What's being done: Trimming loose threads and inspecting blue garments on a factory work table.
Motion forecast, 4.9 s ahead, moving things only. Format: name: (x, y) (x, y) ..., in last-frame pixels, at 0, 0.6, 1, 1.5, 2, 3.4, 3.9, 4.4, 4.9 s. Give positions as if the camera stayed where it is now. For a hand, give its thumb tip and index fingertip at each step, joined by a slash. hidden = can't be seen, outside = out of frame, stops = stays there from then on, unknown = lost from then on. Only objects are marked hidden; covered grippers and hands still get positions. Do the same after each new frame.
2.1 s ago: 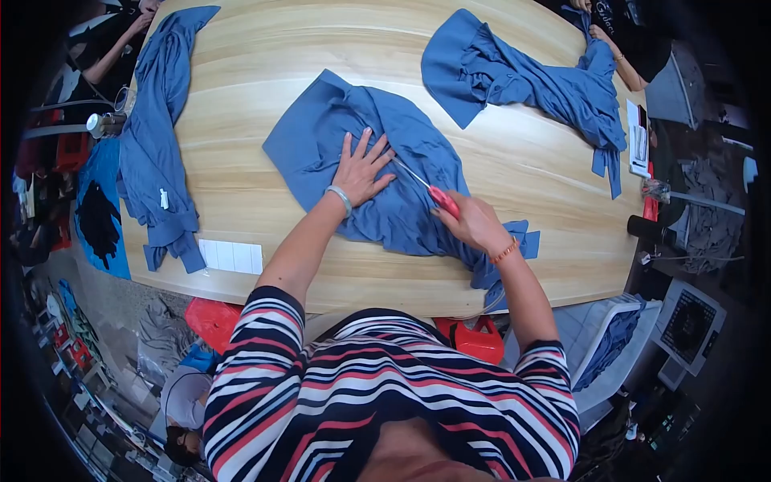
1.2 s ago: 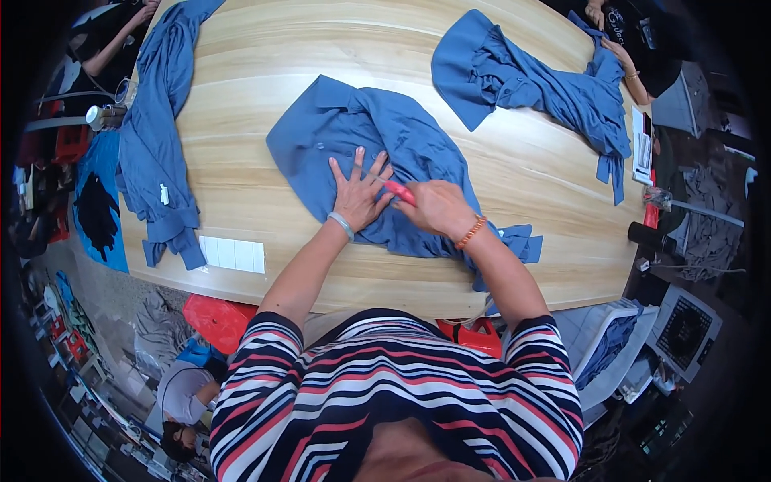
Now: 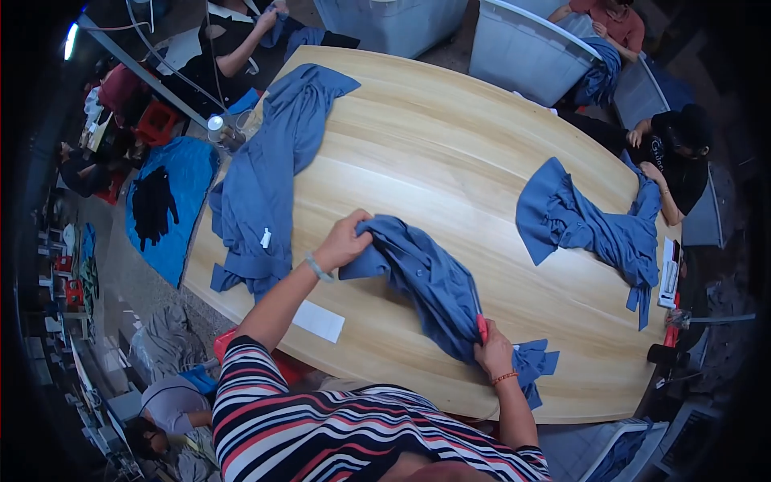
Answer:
red-handled scissors: (482, 323) (371, 246) (507, 332) (542, 367) (505, 368) (481, 364) (478, 352) (491, 347) (518, 306)
blue collared shirt: (434, 284) (281, 185) (303, 184) (303, 184) (303, 184) hidden hidden hidden hidden
blue collared shirt: (584, 227) (584, 227) (584, 227) (589, 236) (503, 280) (494, 281) (497, 278) (500, 273) (546, 295)
left hand: (369, 235)/(370, 225) (291, 80)/(275, 53) (478, 253)/(490, 232) (520, 255)/(522, 247) (424, 320)/(422, 303) (443, 292)/(438, 295) (441, 290)/(440, 293) (403, 246)/(401, 228) (404, 272)/(414, 272)
right hand: (482, 343)/(490, 316) (362, 267)/(371, 248) (491, 338)/(493, 344) (525, 371)/(527, 371) (493, 378)/(500, 371) (472, 376)/(483, 377) (471, 364)/(481, 364) (479, 355)/(484, 353) (505, 313)/(515, 301)

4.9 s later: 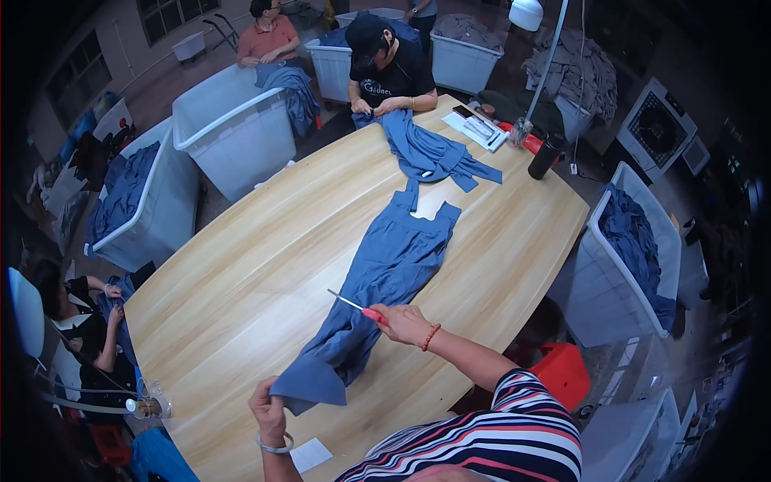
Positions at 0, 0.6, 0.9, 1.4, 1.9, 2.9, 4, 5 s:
red-handled scissors: (369, 313) (330, 447) (338, 460) stops
blue collared shirt: (376, 283) (347, 310) (345, 311) (348, 307) (391, 345) (382, 335) (388, 328) (395, 324)
left hand: (277, 385)/(281, 379) (253, 395)/(252, 390) (306, 400)/(293, 391) (309, 403)/(303, 395) (328, 419)/(327, 413) (328, 377)/(328, 369) (343, 372)/(335, 359) (358, 372)/(358, 352)
right hand: (377, 323)/(375, 309) (350, 439)/(337, 422) (343, 441)/(328, 428) (366, 322)/(358, 303) (426, 340)/(425, 331) (384, 363)/(382, 361) (363, 328)/(365, 328) (364, 363)/(365, 362)

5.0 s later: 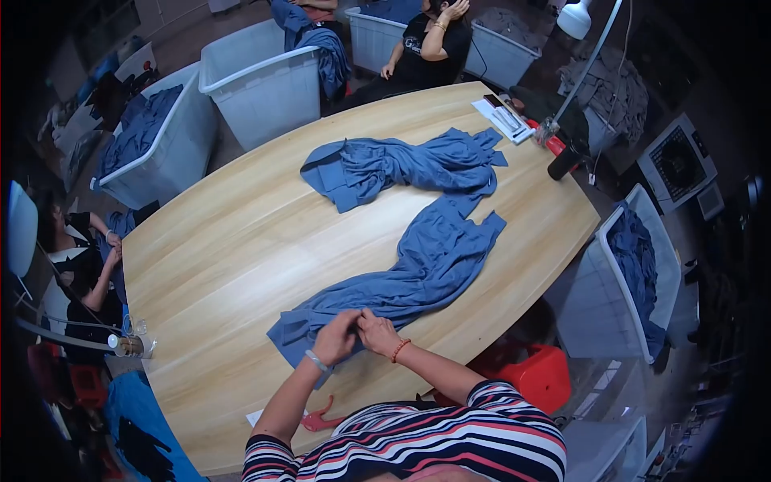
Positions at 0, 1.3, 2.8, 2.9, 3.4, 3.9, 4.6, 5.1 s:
left hand: (352, 333)/(356, 312) (361, 342)/(358, 337) (362, 341)/(362, 345) (362, 342)/(362, 345) (353, 334)/(349, 322) (356, 338)/(356, 333) stops
right hand: (358, 326)/(360, 325) (360, 324)/(361, 323) (371, 342)/(370, 333) (370, 342)/(370, 334) (366, 337)/(364, 331) stops

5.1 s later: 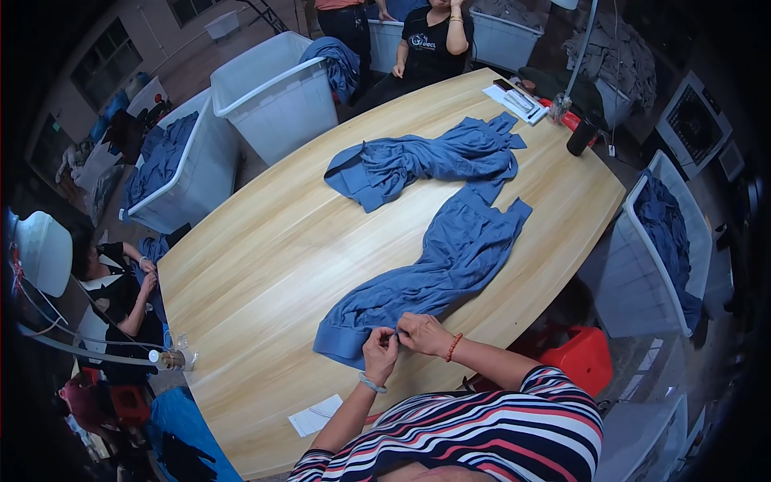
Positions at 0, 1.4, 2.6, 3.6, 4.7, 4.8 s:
right hand: (402, 333)/(403, 329) (399, 338)/(397, 335) (401, 315)/(405, 314) (398, 336)/(398, 329) (415, 340)/(414, 336) (414, 339)/(413, 336)

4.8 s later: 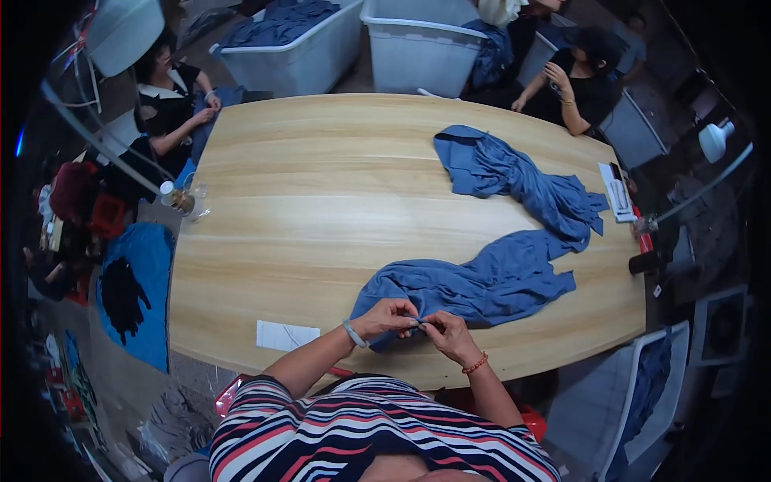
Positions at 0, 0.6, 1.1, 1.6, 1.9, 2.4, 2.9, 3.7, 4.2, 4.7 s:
blue collared shirt: (470, 283) (472, 283) (474, 284) (474, 285) (484, 283) (487, 286) (492, 288) (499, 285) (510, 283) (506, 283)
left hand: (414, 321)/(416, 317) (412, 321)/(412, 318) (400, 321)/(407, 314) (401, 324)/(406, 319) (392, 313)/(395, 302) (399, 322)/(399, 318) (406, 322)/(413, 313) (419, 322)/(420, 319) (432, 315)/(435, 310) (436, 312)/(438, 311)
right hand: (427, 325)/(428, 321) (422, 323)/(425, 321) (423, 330)/(434, 327) (411, 329)/(411, 312) (400, 322)/(399, 314) (412, 327)/(413, 325) (418, 320)/(419, 318) (443, 291)/(442, 292) (446, 302)/(447, 298) (453, 312)/(454, 307)

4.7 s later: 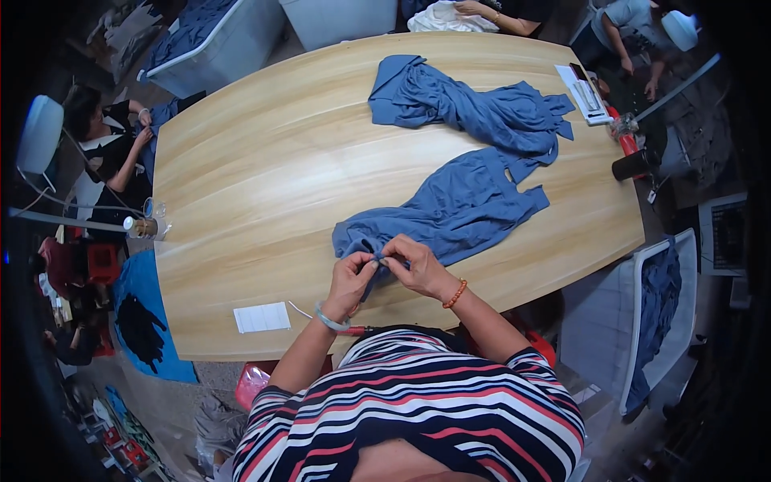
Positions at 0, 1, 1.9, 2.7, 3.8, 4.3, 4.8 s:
left hand: (377, 262)/(379, 260) (364, 256)/(359, 238) (358, 266)/(359, 260) (363, 276)/(363, 272) (364, 282)/(363, 278) (364, 268)/(362, 265) (362, 263)/(362, 259)
right hand: (389, 260)/(389, 255) (381, 266)/(380, 255) (375, 271)/(375, 264) (378, 279)/(383, 274) (377, 285)/(380, 280) (377, 268)/(381, 264) (376, 270)/(375, 255)

